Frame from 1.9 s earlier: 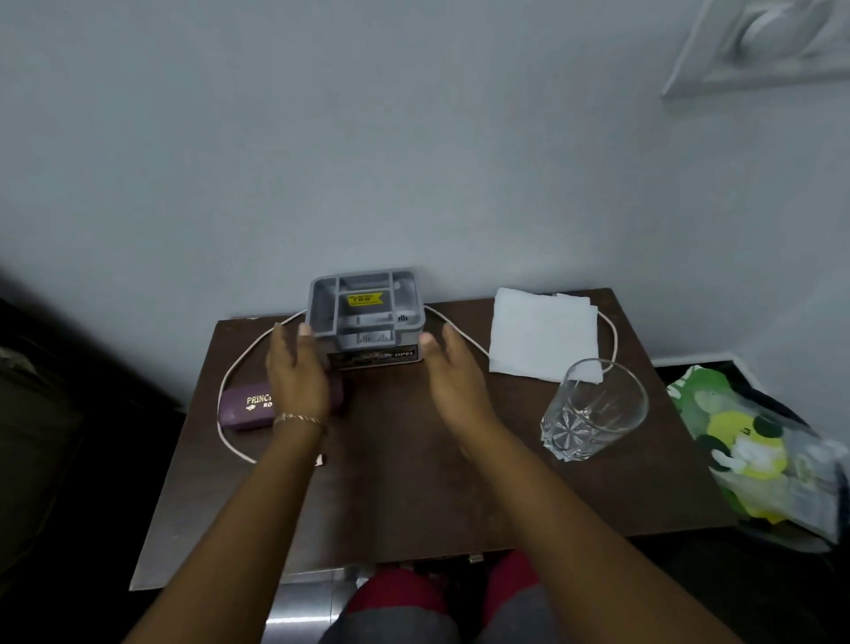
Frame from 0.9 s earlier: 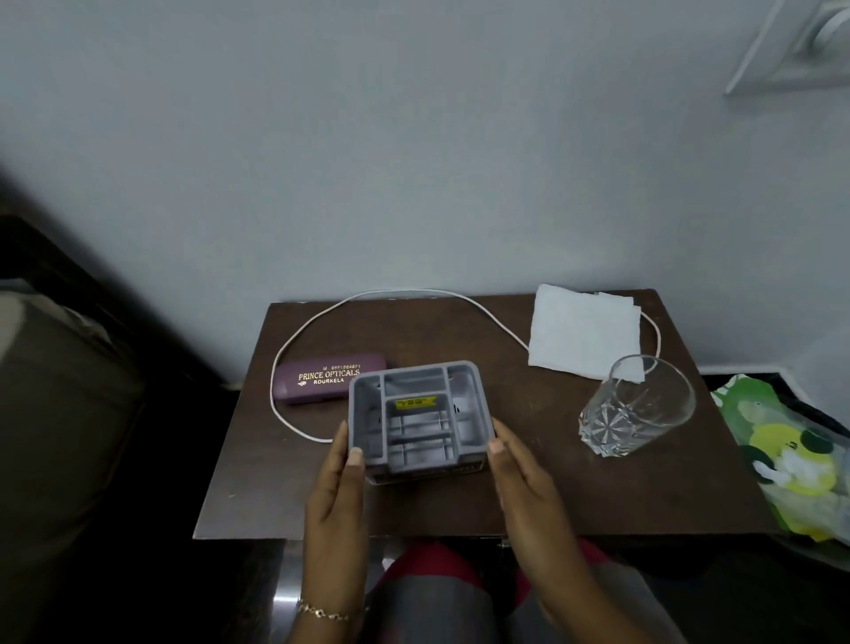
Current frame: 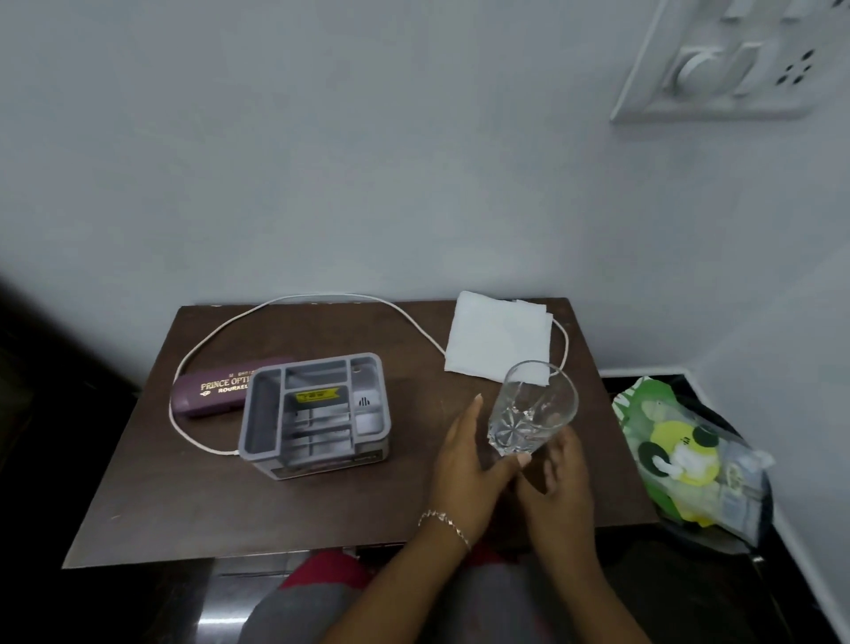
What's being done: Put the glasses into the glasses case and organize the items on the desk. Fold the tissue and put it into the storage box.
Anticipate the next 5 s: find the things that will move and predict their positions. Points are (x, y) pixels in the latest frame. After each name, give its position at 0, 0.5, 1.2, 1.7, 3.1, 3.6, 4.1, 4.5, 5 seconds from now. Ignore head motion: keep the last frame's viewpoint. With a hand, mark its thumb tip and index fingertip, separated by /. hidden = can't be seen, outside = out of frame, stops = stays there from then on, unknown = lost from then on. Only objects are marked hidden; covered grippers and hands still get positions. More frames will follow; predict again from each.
clear drinking glass: (531, 409) (556, 412) stops
white paper tissue: (499, 339) (499, 339) (503, 337) (505, 334) (338, 510) (351, 547) (358, 563) (351, 548) (379, 541)
left hand: (536, 459)/(485, 393) (578, 470)/(520, 400) (497, 342)/(492, 322) (491, 334)/(490, 319) (294, 515)/(276, 454) (299, 562)/(289, 486) (286, 601)/(294, 500) (311, 562)/(295, 435) outside/(314, 457)
right hand: (506, 469)/(542, 418) (547, 464)/(565, 416) (547, 307)/(546, 306) (542, 294)/(539, 295) (385, 493)/(383, 400) (406, 535)/(380, 479) (429, 542)/(386, 521) (378, 543)/(349, 481) (383, 514)/(371, 511)

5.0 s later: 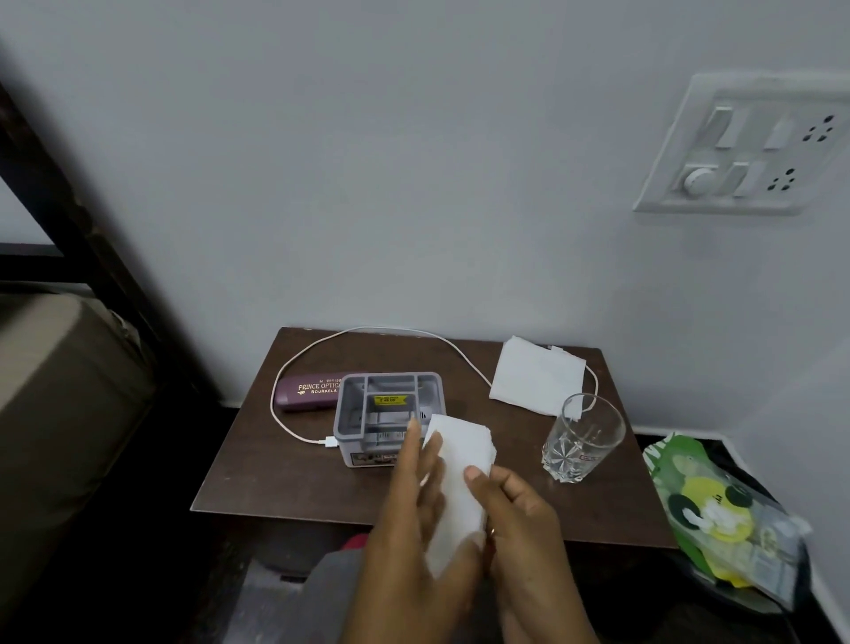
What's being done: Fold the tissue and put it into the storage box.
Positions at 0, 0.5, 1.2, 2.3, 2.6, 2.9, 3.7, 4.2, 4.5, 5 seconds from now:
white paper tissue: (458, 485) (431, 525) (392, 345) (391, 366) stops
white paper tissue: (538, 377) (538, 377) (538, 377) (538, 377) (538, 377) (538, 377) (541, 373) (564, 351) (578, 330) (478, 524)
left hand: (495, 545)/(429, 410) (410, 463)/(424, 463) (379, 320)/(381, 307) (375, 364)/(374, 342) (376, 371)/(377, 355) (423, 337)/(418, 313) (555, 407)/(553, 392) (551, 353)/(545, 359) (569, 372)/(554, 339) (393, 455)/(462, 456)
right hand: (457, 475)/(448, 473) (417, 485)/(440, 476) (391, 374)/(408, 367) (395, 372)/(400, 363) (456, 339)/(457, 324) (634, 350)/(632, 345) (577, 403)/(573, 406) (597, 329)/(563, 375) (582, 314)/(561, 312) (506, 479)/(484, 456)

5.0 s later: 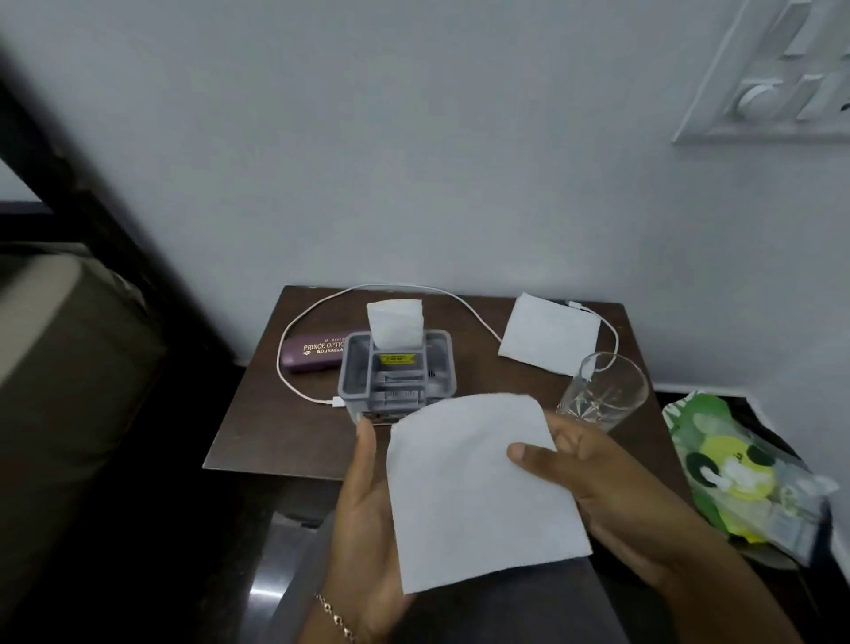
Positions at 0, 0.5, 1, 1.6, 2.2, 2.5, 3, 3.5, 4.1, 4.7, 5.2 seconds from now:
white paper tissue: (481, 489) (479, 515) (484, 484) (493, 491) (479, 474) (482, 472) (482, 429) (491, 454) (405, 372) (392, 344) (395, 347)
left hand: (388, 419)/(465, 419) (416, 468)/(440, 441) (423, 457)/(453, 448) (431, 472)/(443, 453) (427, 448)/(426, 411) (451, 468)/(398, 387) (490, 481)/(454, 402) (469, 466)/(420, 390) (380, 352)/(389, 353) (369, 324)/(371, 311) (372, 322)/(372, 312)
right hand: (510, 444)/(488, 419) (509, 482)/(485, 461) (519, 460)/(494, 446) (543, 473)/(517, 451) (520, 455)/(499, 443) (504, 460)/(487, 457) (485, 450)/(454, 435) (497, 445)/(471, 440) (404, 421)/(407, 403) (391, 369)/(415, 353) (397, 356)/(413, 340)

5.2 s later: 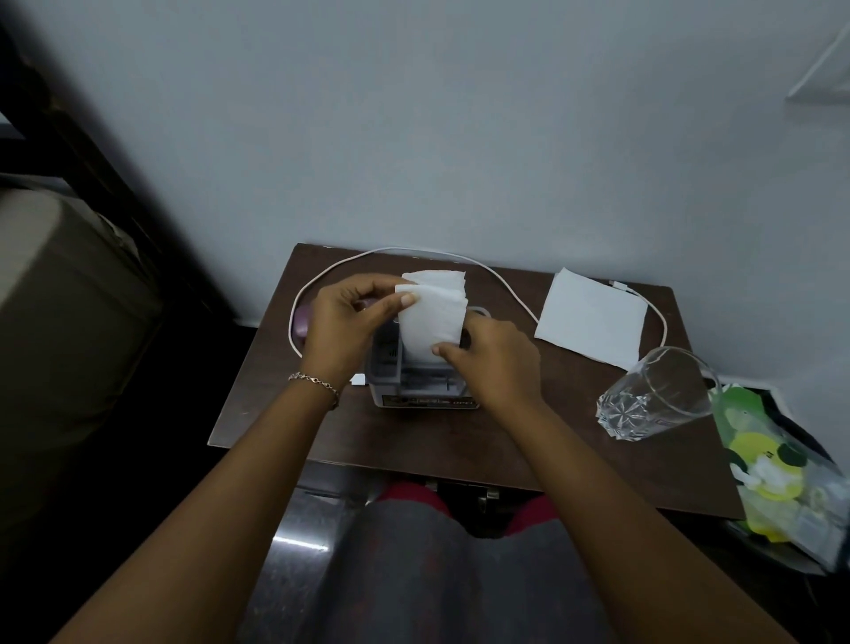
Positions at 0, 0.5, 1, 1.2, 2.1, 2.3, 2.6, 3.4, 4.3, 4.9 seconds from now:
white paper tissue: (591, 319) (591, 319) (591, 319) (591, 319) (623, 244) (712, 271) (595, 419) (507, 465) (541, 454) (444, 356)
left hand: (410, 295)/(409, 283) (399, 313)/(395, 303) (566, 323)/(563, 288) (548, 305)/(538, 280) (624, 229)/(615, 234) (649, 244)/(658, 243) (537, 401)/(538, 374) (478, 451)/(472, 394) (434, 417)/(465, 382) (425, 324)/(437, 312)
right hand: (434, 335)/(450, 317) (431, 331)/(443, 312) (840, 237)/(828, 241) (696, 301)/(699, 311) (822, 269)/(806, 263) outside/(761, 270) (653, 386)/(617, 342) (516, 450)/(489, 435) (503, 445)/(489, 436) (441, 399)/(441, 371)

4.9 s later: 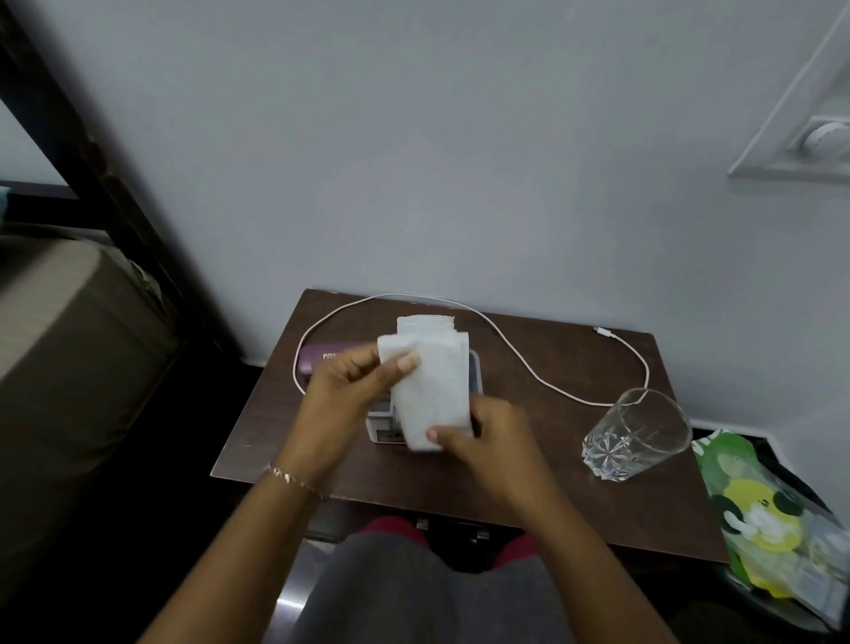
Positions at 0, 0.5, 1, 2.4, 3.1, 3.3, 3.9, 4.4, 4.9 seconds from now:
gray plastic storage box: (385, 418) (385, 418) (385, 418) (423, 397) (475, 391) (471, 373) (463, 341) (463, 336) (495, 338)
white paper tissue: (429, 388) (417, 379) (424, 382) (537, 327) stops
left hand: (415, 361)/(426, 351) (401, 346)/(404, 342) (416, 353)/(416, 342) (361, 388)/(364, 370) (429, 386)/(429, 364) (426, 363)/(427, 347) (420, 324)/(427, 312) (420, 320)/(427, 311) (461, 321)/(461, 316)
right hand: (430, 431)/(431, 406) (415, 405)/(433, 393) (429, 401)/(445, 382) (481, 388)/(477, 380) (525, 399)/(516, 387) (520, 377)/(508, 371) (513, 339)/(514, 336) (511, 336)/(513, 335) (550, 338)/(541, 340)

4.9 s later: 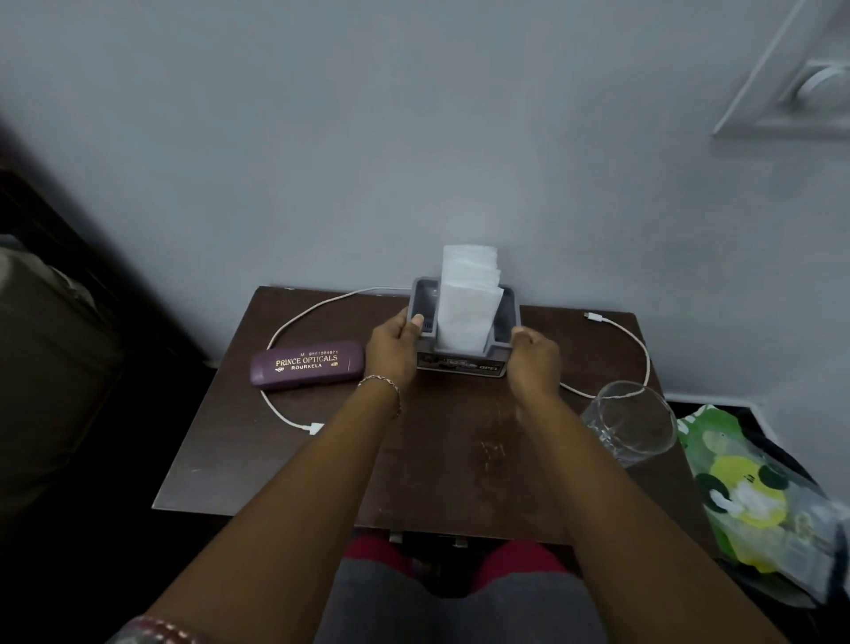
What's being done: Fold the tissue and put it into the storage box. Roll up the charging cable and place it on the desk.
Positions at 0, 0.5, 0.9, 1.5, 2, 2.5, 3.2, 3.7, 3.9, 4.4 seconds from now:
gray plastic storage box: (464, 329) (502, 330) stops
clear drinking glass: (628, 422) (628, 422) (628, 422) (594, 420) (494, 399) (485, 389) stops
left hand: (423, 315)/(425, 308) (445, 323)/(427, 314) (551, 462)/(543, 404) (616, 472)/(588, 398) (511, 445)/(490, 383) (474, 457)/(443, 386) (294, 393)/(268, 338) (284, 394)/(273, 348) (284, 401)/(265, 344) (278, 397)/(262, 350)
right hand: (521, 327)/(513, 328) (556, 338)/(558, 335) (587, 494)/(588, 479) (589, 481)/(597, 417) (491, 452)/(504, 391) (469, 466)/(516, 415) (305, 389)/(294, 343) (301, 394)/(316, 367) (297, 358)/(296, 338) (297, 376)/(290, 349)

